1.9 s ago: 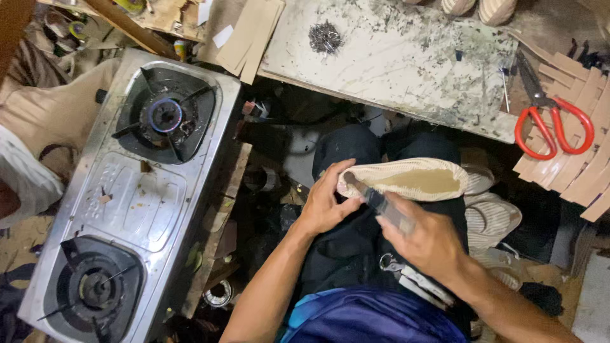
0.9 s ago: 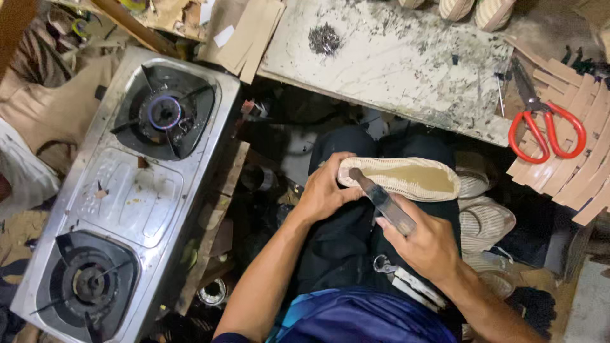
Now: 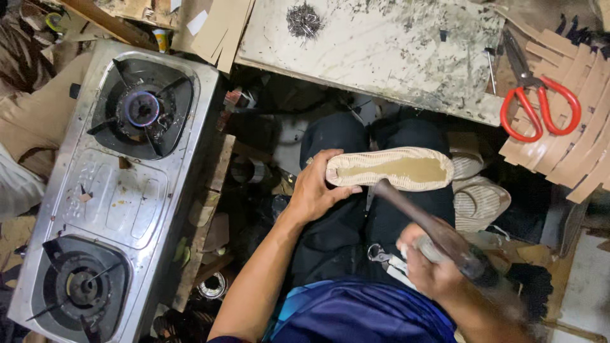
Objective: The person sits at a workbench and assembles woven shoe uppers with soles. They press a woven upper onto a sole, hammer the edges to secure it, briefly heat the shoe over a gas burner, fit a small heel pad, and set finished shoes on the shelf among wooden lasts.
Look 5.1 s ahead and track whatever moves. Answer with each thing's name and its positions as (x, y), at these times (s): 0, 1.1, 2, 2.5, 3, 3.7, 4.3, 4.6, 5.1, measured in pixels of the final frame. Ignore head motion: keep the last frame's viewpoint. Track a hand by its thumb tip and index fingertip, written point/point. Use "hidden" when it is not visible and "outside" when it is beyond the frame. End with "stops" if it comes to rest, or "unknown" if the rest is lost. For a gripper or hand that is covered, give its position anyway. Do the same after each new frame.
beige woven shoe on wooden last: (389, 169) (388, 173) (388, 175) (390, 179) (389, 175) (384, 173) (382, 178) stops
cobbler's hammer with white wrapped handle: (443, 246) (455, 194) (582, 229) (543, 221) (436, 205) outside (470, 194) (465, 200) (505, 184)
left hand: (356, 191)/(338, 152) (367, 173)/(374, 150) (364, 177)/(371, 151) (362, 185)/(374, 157) (366, 180)/(377, 153) (391, 198)/(395, 143) (384, 182)/(393, 148) (381, 182)/(395, 150) (385, 180)/(400, 150)
right hand: (396, 232)/(398, 218) (440, 224)/(446, 208) (522, 244)/(523, 220) (496, 224)/(502, 201) (421, 227)/(438, 233) (562, 259)/(597, 231) (448, 224)/(458, 213) (443, 220)/(461, 208) (479, 208)/(486, 194)

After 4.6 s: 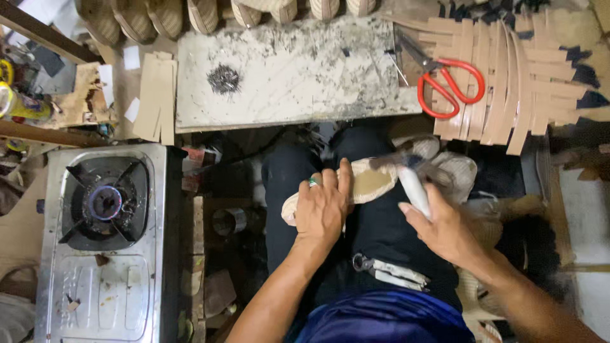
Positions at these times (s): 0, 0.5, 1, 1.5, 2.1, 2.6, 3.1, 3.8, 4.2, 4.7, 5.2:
beige woven shoe on wooden last: (340, 189) (342, 189) (343, 185) (340, 202) (325, 236) (342, 224) (342, 231) (340, 219) (342, 222) (344, 224) (345, 219)
cobbler's hammer with white wrapped handle: (412, 185) (441, 158) (391, 82) (379, 88) (379, 88) (379, 88) (379, 88) (381, 84) (476, 167) (392, 189) (379, 175)
left hand: (342, 191)/(343, 159) (344, 189)/(346, 158) (341, 186)/(347, 153) (307, 212)/(341, 165) (248, 192)/(303, 189) (275, 187)/(318, 166) (275, 194)/(311, 184) (340, 163)/(345, 160) (340, 165)/(349, 167) (341, 165)/(349, 168) (331, 154)/(350, 157)
right hand: (406, 208)/(419, 191) (434, 186)/(438, 171) (402, 112)/(399, 80) (361, 260)/(358, 199) (349, 285)/(354, 242) (376, 272)/(363, 226) (382, 258)/(344, 241) (386, 109)/(391, 79) (436, 178)/(450, 154) (392, 210)/(396, 189) (378, 195)/(381, 171)

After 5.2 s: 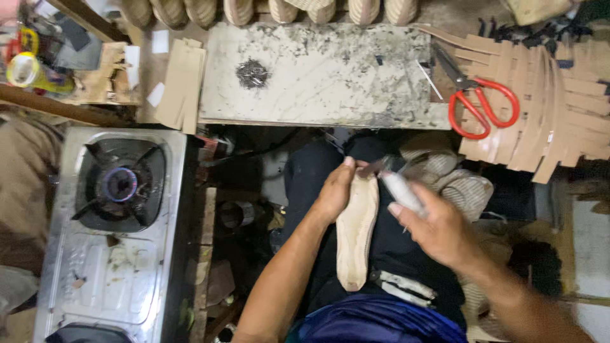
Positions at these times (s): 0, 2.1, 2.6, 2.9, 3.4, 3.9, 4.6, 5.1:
beige woven shoe on wooden last: (356, 227) (367, 207) (367, 208) (367, 210) (358, 213) (340, 209) (341, 216) (341, 216)
cobbler's hammer with white wrapped handle: (398, 188) (388, 117) stops
left hand: (350, 161)/(368, 165) (368, 151)/(373, 147) (368, 151)/(376, 147) (366, 151)/(375, 147) (352, 159)/(360, 149) (245, 192)/(282, 156) (332, 268)/(338, 256) (334, 246)/(339, 225)

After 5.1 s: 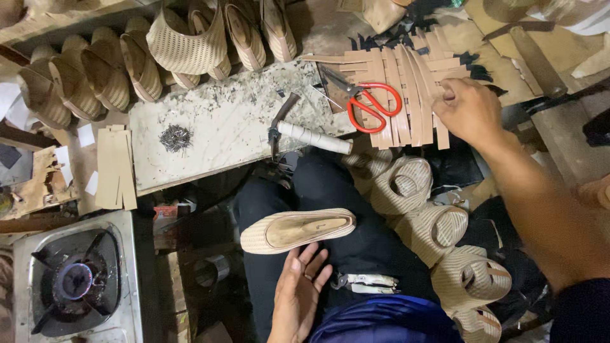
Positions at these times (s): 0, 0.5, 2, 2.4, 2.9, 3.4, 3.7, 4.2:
beige woven shoe on wooden last: (297, 231) (300, 224) (356, 248) (356, 248) (356, 248) (347, 253) (335, 261) (326, 272)
tan strap with buckle: (435, 97) (451, 64) (337, 234) (355, 244) (359, 247) (346, 257) (334, 272) (326, 292)
left hand: (294, 260)/(300, 241) (264, 234)/(290, 215) (320, 233)/(334, 236) (316, 243)/(328, 258) (337, 258)/(341, 268) (327, 267)/(327, 271) (318, 281)/(317, 284) (311, 288)/(320, 279)
right hand: (438, 97)/(443, 83) (449, 61)/(449, 57) (363, 240)/(346, 228) (399, 255)/(396, 264) (393, 267)/(390, 273) (375, 272)/(372, 270) (368, 281)/(368, 277) (363, 292)/(364, 292)

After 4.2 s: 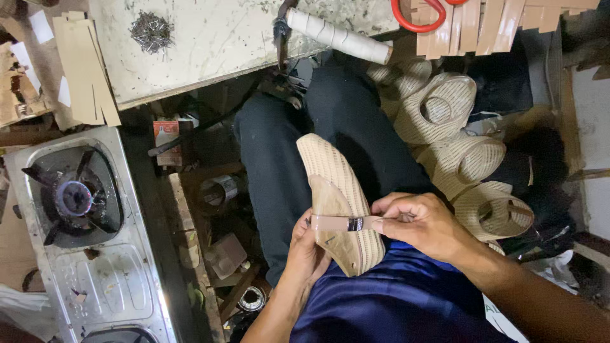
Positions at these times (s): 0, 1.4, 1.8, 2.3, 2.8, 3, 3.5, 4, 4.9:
beige woven shoe on wooden last: (340, 205) (320, 188) (314, 165) (386, 135) (409, 126) (406, 129) (394, 148) (346, 138) (336, 141)
tan strap with buckle: (337, 223) (331, 217) (342, 196) (405, 156) (430, 148) (428, 150) (428, 189) (367, 165) (340, 153)
left hand: (321, 218)/(332, 208) (310, 214)/(311, 215) (321, 201)/(322, 208) (353, 196)/(353, 193) (369, 185)/(369, 182) (370, 185)/(368, 187) (373, 209)/(363, 158) (351, 197)/(323, 160) (351, 171)/(320, 141)
right hand: (379, 226)/(379, 225) (372, 204)/(367, 194) (368, 221)/(361, 172) (409, 166)/(385, 151) (449, 154)/(411, 135) (445, 157)/(410, 144) (445, 182)/(401, 155) (369, 179)/(376, 152) (357, 158)/(361, 155)

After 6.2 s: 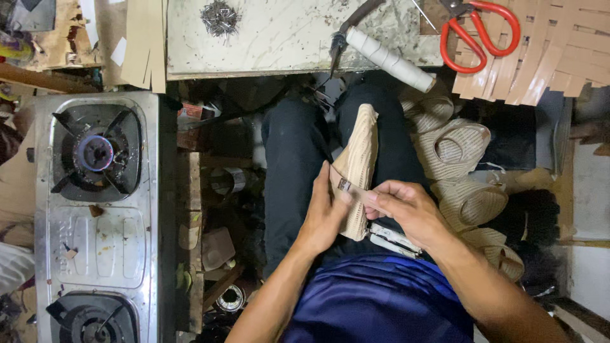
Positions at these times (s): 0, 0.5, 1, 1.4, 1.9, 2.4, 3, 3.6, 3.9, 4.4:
beige woven shoe on wooden last: (355, 171) (345, 152) (337, 147) (337, 143) (339, 141) (339, 146) (340, 145) (339, 146) (336, 151) (338, 151)
tan strap with buckle: (347, 187) (334, 178) (321, 162) (316, 152) (315, 158) (315, 158) (315, 152) (319, 149) stops
red-handled scissors: (469, 19) (469, 19) (469, 19) (469, 19) (469, 19) (474, 10) outside (372, 141) (368, 145) (378, 148)
left hand: (354, 192)/(325, 160) (323, 199)/(319, 146) (307, 184)/(314, 145) (305, 172)/(316, 135) (302, 165)/(315, 147) (299, 164)/(313, 149) (299, 158)/(314, 145) (303, 155)/(318, 144) (303, 154)/(320, 145) (305, 151)/(321, 145)
right hand: (377, 197)/(369, 198) (347, 179)/(341, 182) (345, 147)/(344, 143) (323, 157)/(316, 150) (325, 166)/(314, 154) (463, 48)/(467, 40) (485, 19)/outside (388, 153)/(384, 123) (385, 155)/(385, 129) (397, 157)/(401, 136)

